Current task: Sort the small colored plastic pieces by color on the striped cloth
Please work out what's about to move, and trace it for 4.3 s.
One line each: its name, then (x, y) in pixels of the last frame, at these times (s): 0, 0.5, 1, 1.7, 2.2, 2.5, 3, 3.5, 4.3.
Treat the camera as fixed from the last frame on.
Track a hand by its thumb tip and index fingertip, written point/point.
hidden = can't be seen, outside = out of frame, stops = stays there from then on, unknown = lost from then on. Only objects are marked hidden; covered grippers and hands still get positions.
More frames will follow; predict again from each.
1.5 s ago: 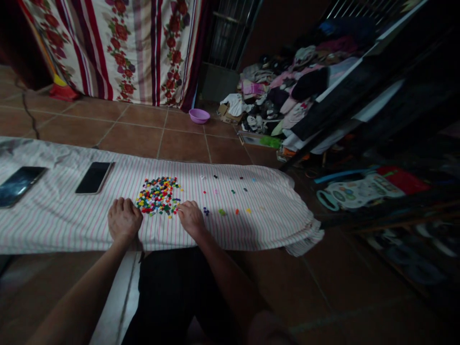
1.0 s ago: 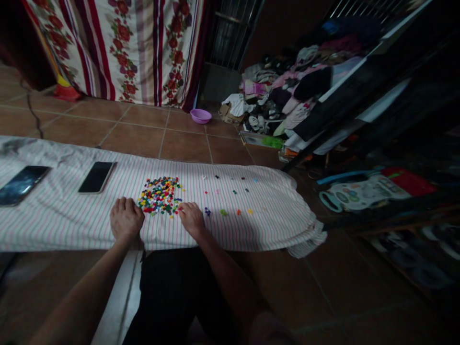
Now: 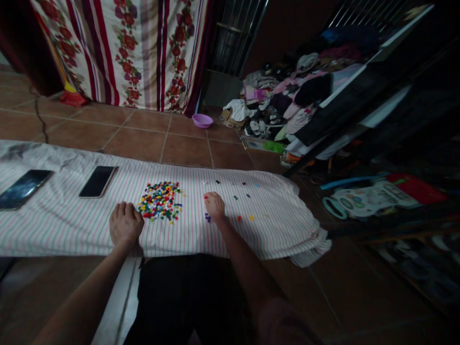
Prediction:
right hand: (208, 200)/(203, 198) (205, 199)/(202, 199) (205, 200)/(201, 198) (204, 198)/(201, 194) (188, 200)/(184, 199) (179, 203)/(175, 203) (168, 209)/(164, 210) (167, 208)/(164, 209) (167, 205)/(164, 205)

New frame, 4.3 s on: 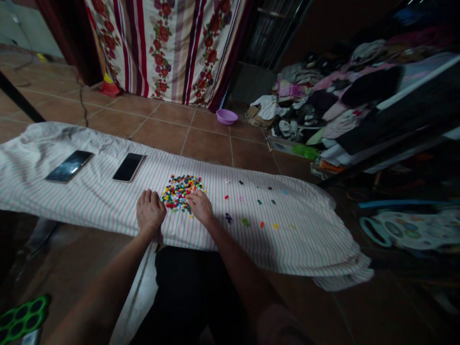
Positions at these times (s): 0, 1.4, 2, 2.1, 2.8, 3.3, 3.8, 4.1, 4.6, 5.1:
small gray plastic piece: hidden hidden hidden hidden hidden hidden (167, 200) (178, 194) (240, 184) (259, 188)
right hand: (188, 199)/(185, 199) (187, 199)/(185, 200) (180, 199)/(175, 199) (175, 201)/(172, 202) (171, 200)/(169, 202) (169, 201)/(167, 202) (170, 201)/(167, 199) (182, 197)/(177, 194) (241, 188)/(237, 185) (261, 191)/(261, 187)

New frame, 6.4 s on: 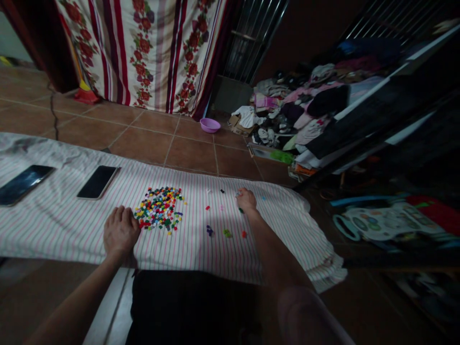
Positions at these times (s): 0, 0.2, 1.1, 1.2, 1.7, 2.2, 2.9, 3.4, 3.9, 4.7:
small blue-gray plastic piece: hidden hidden hidden hidden hidden hidden (158, 216) (203, 208) (255, 212) (254, 209)
right hand: (241, 197)/(239, 191) (242, 196)/(239, 193) (174, 220)/(170, 219) (170, 220)/(166, 220) (161, 220)/(156, 220) (160, 217)/(159, 219) (161, 216)/(158, 215) (203, 211)/(202, 208) (256, 216)/(255, 210) (256, 211)/(253, 208)

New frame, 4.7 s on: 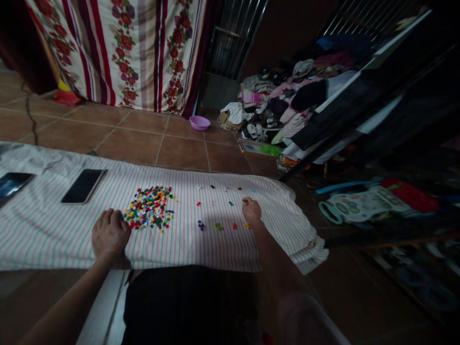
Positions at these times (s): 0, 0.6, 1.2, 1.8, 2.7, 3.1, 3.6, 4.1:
right hand: (245, 204)/(243, 201) (245, 203)/(245, 199) (213, 198)/(209, 196) (146, 220)/(143, 221) (143, 218)/(145, 217) (147, 216)/(146, 217) (148, 214)/(147, 216) (151, 211)/(147, 211)

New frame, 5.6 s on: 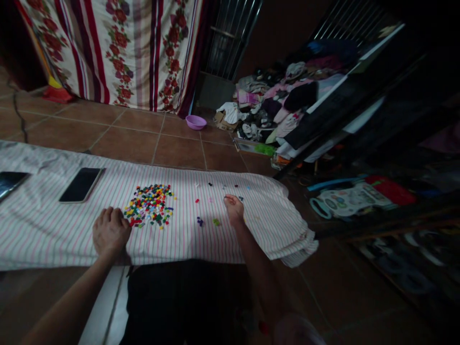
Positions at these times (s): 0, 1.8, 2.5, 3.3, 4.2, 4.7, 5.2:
small blue-gray plastic piece: (226, 197) (243, 200) stops
small blue-gray plastic piece: hidden hidden hidden (156, 224) (158, 215) (167, 212) (185, 209)
right hand: (228, 200)/(228, 198) (246, 204)/(243, 199) (225, 202)/(220, 199) (161, 224)/(160, 225) (164, 217)/(162, 216) (171, 213)/(172, 212) (187, 211)/(187, 208)

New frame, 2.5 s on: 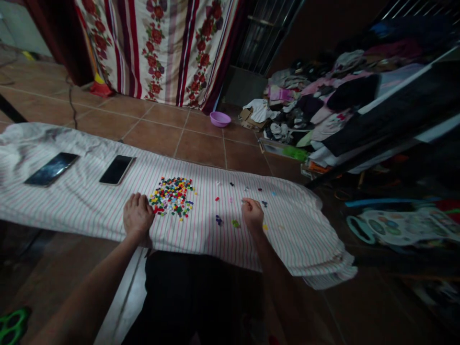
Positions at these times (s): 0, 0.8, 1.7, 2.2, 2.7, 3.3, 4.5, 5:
small blue-gray plastic piece: hidden (178, 216) (181, 207) (190, 206) (207, 205) (241, 206) (267, 207) (265, 204)
right hand: (247, 205)/(242, 201) (181, 216)/(180, 217) (184, 210)/(183, 209) (192, 207)/(193, 206) (208, 208)/(207, 205) (240, 209)/(238, 205) (268, 211)/(268, 206) (269, 209)/(267, 205)

